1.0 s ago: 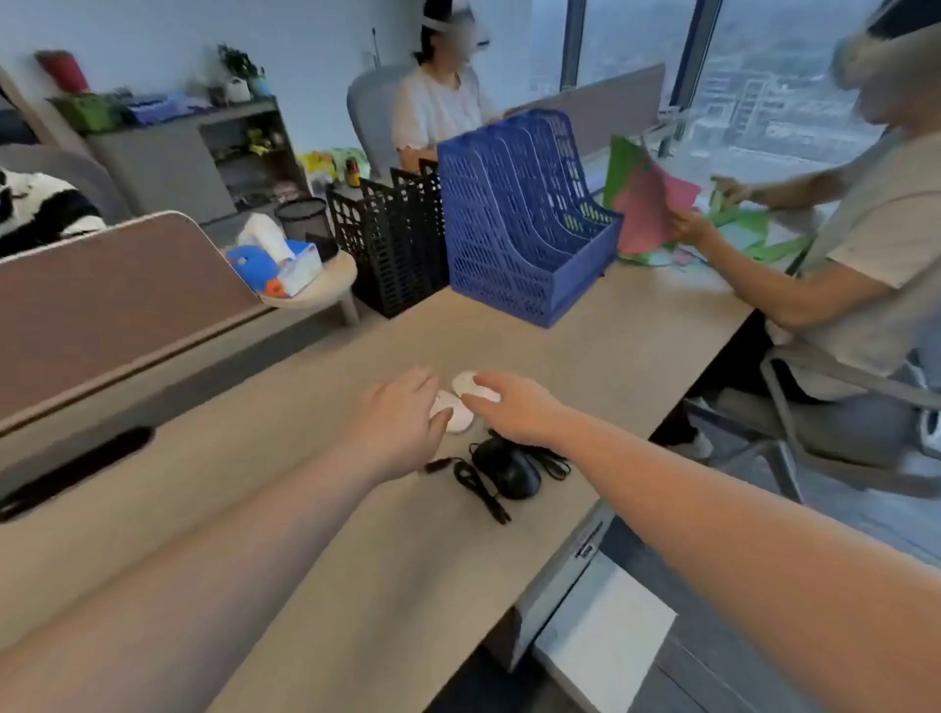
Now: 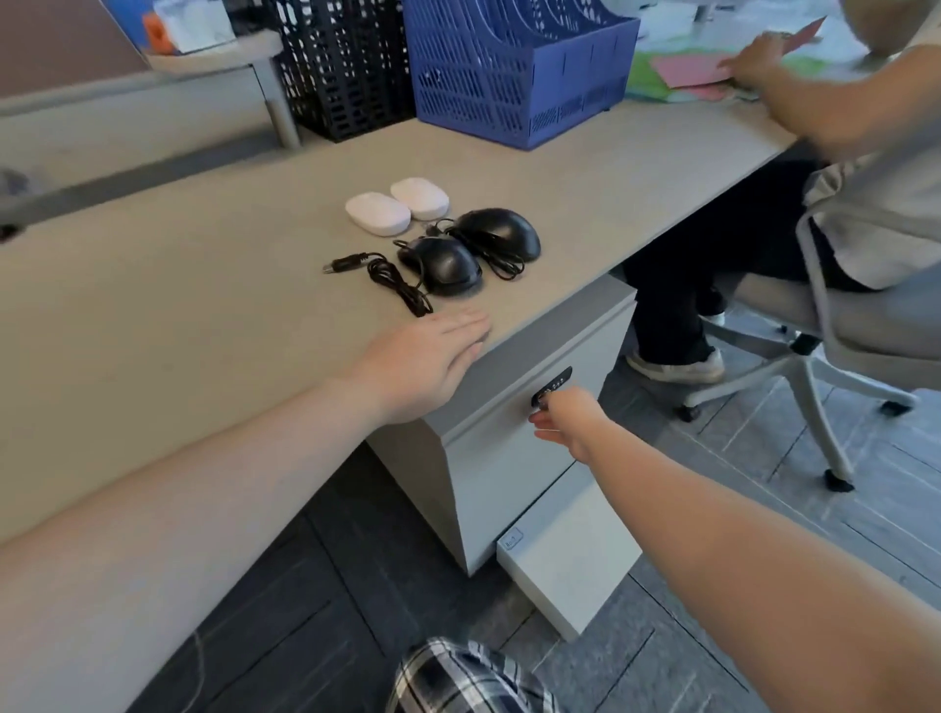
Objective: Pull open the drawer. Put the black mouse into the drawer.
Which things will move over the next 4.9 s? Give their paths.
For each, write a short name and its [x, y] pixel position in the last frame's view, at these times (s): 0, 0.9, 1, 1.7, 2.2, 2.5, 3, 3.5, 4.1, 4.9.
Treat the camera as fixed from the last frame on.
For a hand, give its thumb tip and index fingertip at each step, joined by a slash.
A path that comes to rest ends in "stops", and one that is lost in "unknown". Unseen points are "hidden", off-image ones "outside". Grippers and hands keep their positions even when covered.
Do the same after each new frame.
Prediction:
light wooden cabinet drawer: [537, 404] [570, 425] [578, 436] [615, 479] stops
black wired mouse: [443, 265] [443, 265] [443, 265] [443, 265] [456, 262] [450, 266] [583, 319] [564, 431] [572, 455] [563, 448]
black wired mouse: [497, 235] [497, 235] [497, 235] [497, 235] [487, 236] [486, 239] [659, 331] [619, 407] [591, 416] [606, 421]
left hand: [475, 345]/[484, 318] [481, 349]/[489, 307] [482, 352]/[489, 308] [462, 324]/[447, 295] [483, 280]/[457, 223] [453, 279]/[453, 231] [597, 337]/[618, 310] [579, 446]/[585, 424] [589, 472]/[567, 436] [470, 256]/[450, 257]
right hand: [547, 406]/[537, 410] [631, 419]/[604, 409] [648, 428]/[623, 424] [673, 404]/[652, 406] [476, 263]/[484, 199] [478, 253]/[480, 212] [646, 355]/[640, 308] [613, 422]/[609, 401] [588, 440]/[588, 395] [491, 237]/[493, 215]

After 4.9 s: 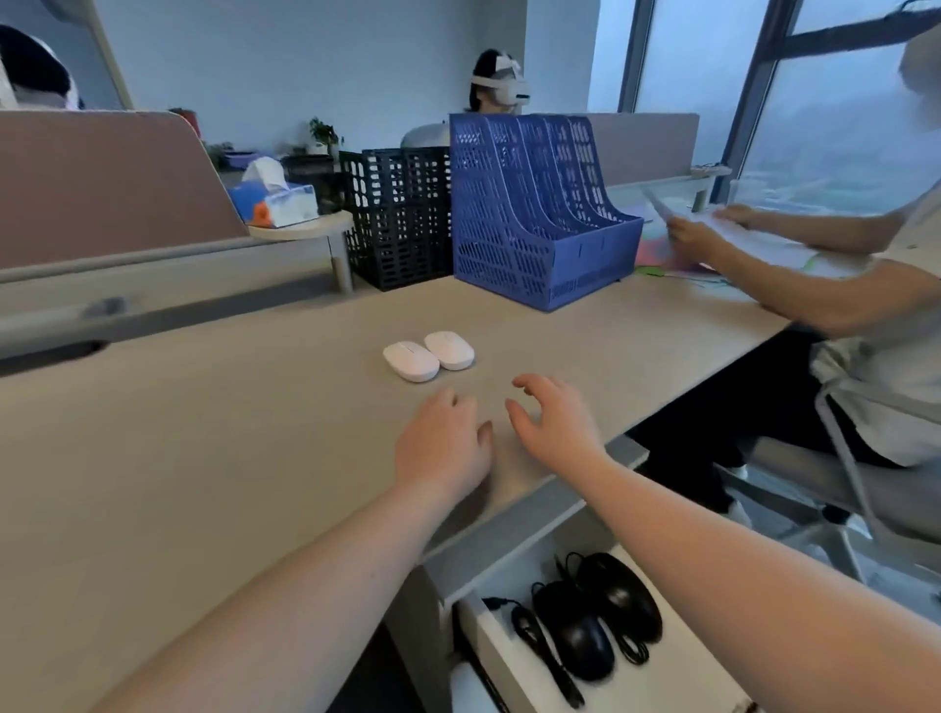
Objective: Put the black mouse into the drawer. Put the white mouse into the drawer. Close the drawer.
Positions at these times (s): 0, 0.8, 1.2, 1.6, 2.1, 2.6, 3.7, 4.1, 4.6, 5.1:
light wooden cabinet drawer: [617, 647] [617, 647] [617, 647] [617, 647] [617, 647] [617, 647] [613, 657] [575, 597] [553, 576] [547, 559]
white wireless mouse: [410, 360] [418, 363] [454, 429] [660, 582] [645, 704] [638, 709] [588, 670] [588, 670] hidden hidden
white wireless mouse: [450, 348] [447, 344] [507, 411] [688, 567] [667, 651] [657, 670] [639, 647] [639, 647] hidden hidden
left hand: [489, 418]/[471, 415] [446, 378]/[400, 329] [494, 452]/[436, 404] [718, 630]/[614, 503] outside/[623, 660] outside/[614, 656] [567, 453]/[538, 397] [542, 444]/[505, 406] [540, 434]/[509, 397] [539, 435]/[508, 397]
right hand: [509, 400]/[513, 379] [428, 349]/[459, 324] [494, 423]/[522, 395] [676, 591]/[696, 538] [678, 668]/[684, 651] outside/[675, 680] [748, 664]/[734, 642] [655, 544]/[647, 553] [613, 516]/[601, 524] [590, 515]/[583, 510]

